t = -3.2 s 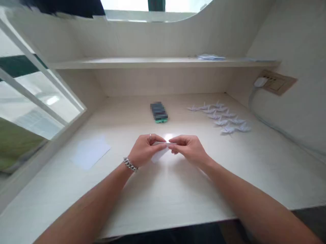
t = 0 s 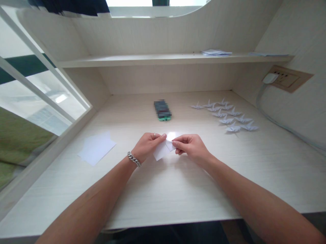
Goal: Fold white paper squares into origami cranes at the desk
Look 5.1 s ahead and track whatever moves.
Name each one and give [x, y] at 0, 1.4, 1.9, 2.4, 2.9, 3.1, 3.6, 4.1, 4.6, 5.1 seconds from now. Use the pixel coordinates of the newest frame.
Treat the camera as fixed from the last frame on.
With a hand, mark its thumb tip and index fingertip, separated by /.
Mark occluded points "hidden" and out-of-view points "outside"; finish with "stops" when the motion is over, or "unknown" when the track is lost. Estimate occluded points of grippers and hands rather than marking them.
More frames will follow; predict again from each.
left hand: [168, 136]/[164, 147] [170, 143]/[168, 148] [171, 148]/[167, 150] [169, 143]/[168, 147] [169, 141]/[167, 145] [169, 141]/[168, 145] [168, 135]/[163, 146] [169, 137]/[165, 145] [166, 140]/[166, 142] [170, 142]/[168, 146]
right hand: [172, 142]/[171, 144] [172, 145]/[173, 149] [172, 144]/[173, 149] [173, 143]/[174, 149] [175, 140]/[176, 146] [175, 142]/[176, 147] [175, 141]/[178, 147] [174, 142]/[177, 148] [175, 141]/[178, 146] [174, 143]/[176, 148]

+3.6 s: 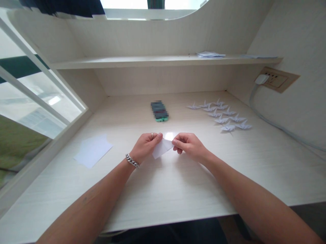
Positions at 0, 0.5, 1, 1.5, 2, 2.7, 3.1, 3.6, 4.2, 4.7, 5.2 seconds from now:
left hand: [165, 135]/[160, 146] [166, 138]/[163, 146] [163, 141]/[164, 143] [167, 143]/[165, 146] [163, 139]/[161, 142] [168, 145]/[168, 150] [168, 145]/[167, 149] [163, 139]/[161, 143] [165, 141]/[165, 146] [164, 142]/[162, 146] [164, 141]/[162, 144]
right hand: [172, 142]/[175, 147] [171, 142]/[174, 148] [172, 141]/[175, 147] [171, 143]/[173, 148] [175, 137]/[175, 142] [172, 147]/[172, 151] [171, 146]/[172, 152] [175, 137]/[174, 142] [173, 144]/[172, 147] [178, 147]/[177, 151] [174, 143]/[174, 146]

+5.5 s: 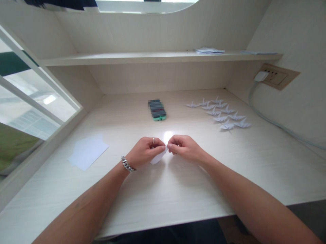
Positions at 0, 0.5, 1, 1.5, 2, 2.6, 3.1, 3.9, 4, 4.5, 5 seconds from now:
partly folded white origami paper: [159, 155] [163, 151] [168, 142] [163, 143] [162, 148] [164, 148] [163, 150] stops
left hand: [165, 148]/[166, 152] [162, 145]/[165, 137] [164, 145]/[164, 147] [161, 142]/[160, 141] [160, 142]/[162, 141] [163, 142]/[164, 140] [165, 141]/[163, 140] [164, 143]/[164, 140] stops
right hand: [170, 146]/[170, 151] [175, 139]/[179, 143] [171, 139]/[172, 139] [166, 140]/[168, 142] [169, 149]/[164, 142] [167, 145]/[166, 143] stops

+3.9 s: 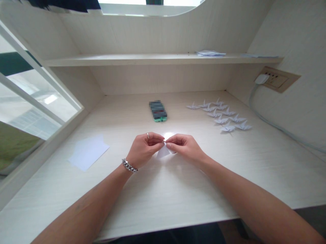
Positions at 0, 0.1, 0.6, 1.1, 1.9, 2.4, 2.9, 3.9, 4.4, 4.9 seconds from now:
partly folded white origami paper: [164, 151] [164, 151] [165, 153] [164, 153] [163, 149] [166, 147] [168, 139] [163, 149] stops
right hand: [167, 145]/[166, 145] [167, 144]/[166, 145] [168, 147]/[166, 146] [168, 147]/[166, 145] [166, 148]/[163, 144] [168, 141]/[167, 144] [176, 131]/[171, 134] [168, 144]/[167, 143] [167, 144]/[167, 148] [167, 144]/[165, 149]

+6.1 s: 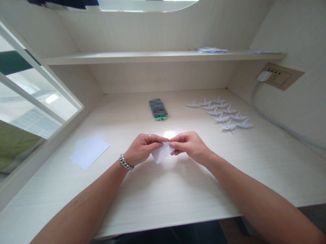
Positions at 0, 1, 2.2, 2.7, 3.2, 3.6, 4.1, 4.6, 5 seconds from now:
partly folded white origami paper: [162, 152] [163, 153] [163, 155] [160, 154] [160, 149] [163, 156] [164, 152] [166, 157] [161, 150]
left hand: [163, 145]/[169, 142] [168, 148]/[168, 143] [166, 145]/[167, 141] [165, 144]/[165, 146] [163, 141]/[162, 146] [166, 146]/[166, 150] [161, 141]/[162, 144] [166, 147]/[165, 152] [161, 142]/[159, 146]
right hand: [168, 145]/[167, 144] [166, 145]/[168, 149] [167, 147]/[170, 151] [170, 148]/[170, 151] [173, 139]/[174, 142] [169, 147]/[170, 150] [173, 143]/[174, 146] [174, 149]/[172, 153] [178, 140]/[178, 142]

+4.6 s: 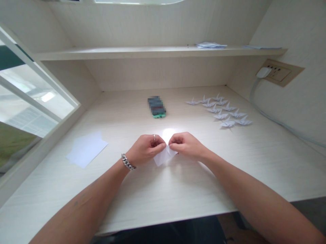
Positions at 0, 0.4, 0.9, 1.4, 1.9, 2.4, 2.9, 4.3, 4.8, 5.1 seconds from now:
partly folded white origami paper: [165, 155] [160, 148] [164, 154] [161, 150] [161, 149] [160, 149] [161, 148] [163, 151] [167, 142] [164, 144]
left hand: [165, 145]/[164, 150] [159, 140]/[158, 144] [159, 146]/[160, 151] [163, 142]/[162, 145] [163, 141]/[162, 144] [162, 140]/[160, 144] [166, 142]/[165, 145] [165, 144]/[166, 139] [164, 142]/[165, 144] [164, 140]/[165, 139]
right hand: [173, 147]/[171, 151] [177, 137]/[177, 140] [173, 145]/[175, 149] [173, 138]/[173, 137] [168, 140]/[170, 143] [170, 136]/[171, 145] [166, 142]/[167, 142] [170, 136]/[172, 145] [169, 137]/[170, 141] [169, 141]/[165, 138]

